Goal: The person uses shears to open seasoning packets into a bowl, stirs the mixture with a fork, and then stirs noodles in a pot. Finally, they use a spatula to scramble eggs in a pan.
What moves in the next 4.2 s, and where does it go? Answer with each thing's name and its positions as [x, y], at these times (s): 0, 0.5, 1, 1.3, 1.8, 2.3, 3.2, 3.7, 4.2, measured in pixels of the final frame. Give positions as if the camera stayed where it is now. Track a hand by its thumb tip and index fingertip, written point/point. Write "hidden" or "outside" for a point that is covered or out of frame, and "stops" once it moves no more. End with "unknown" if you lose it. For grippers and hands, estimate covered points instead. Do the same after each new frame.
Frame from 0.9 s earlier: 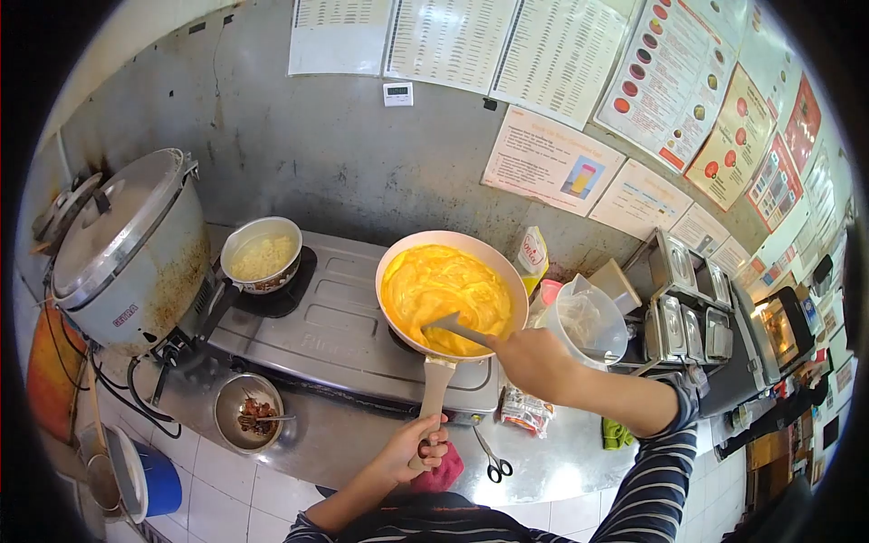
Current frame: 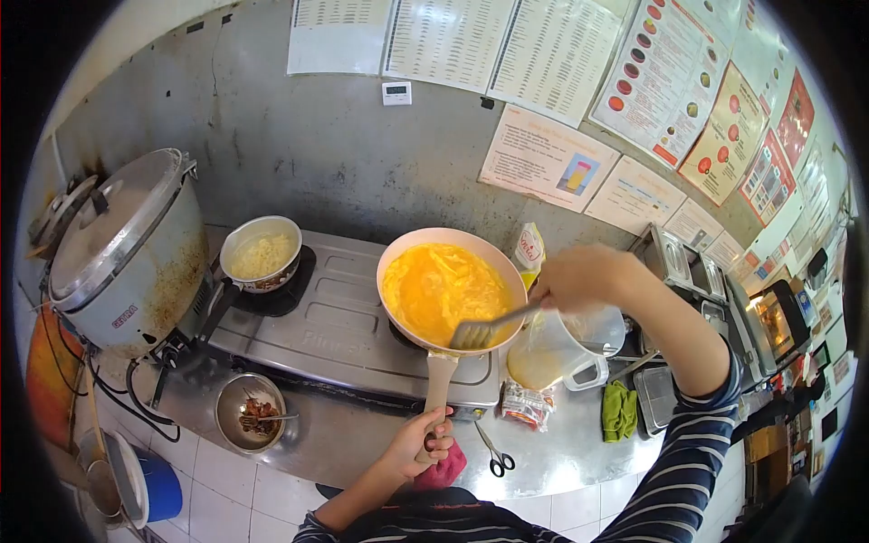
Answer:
gray slotted spatula: [500, 322] [506, 303] [471, 272] [521, 325] [451, 310] [464, 319] [462, 310] hidden hidden
clear plastic pitcher: [563, 345] [563, 345] [563, 345] [563, 345] [563, 345] [563, 345] [631, 380] hidden hidden
white and orange noodle wrapper: [527, 406] [527, 406] [527, 406] [527, 406] [527, 406] [527, 406] [535, 453] hidden hidden
left hand: [438, 410]/[451, 413] [437, 410]/[449, 413] [437, 410]/[449, 414] [437, 409]/[450, 413] [439, 410]/[451, 413] [431, 417]/[452, 420] [508, 478]/[517, 467] unknown
right hand: [555, 302]/[549, 303] [542, 318]/[521, 308] [502, 295]/[495, 284] [580, 321]/[559, 310] [490, 335]/[477, 322] [501, 360]/[500, 339] [662, 432]/[650, 437] unknown

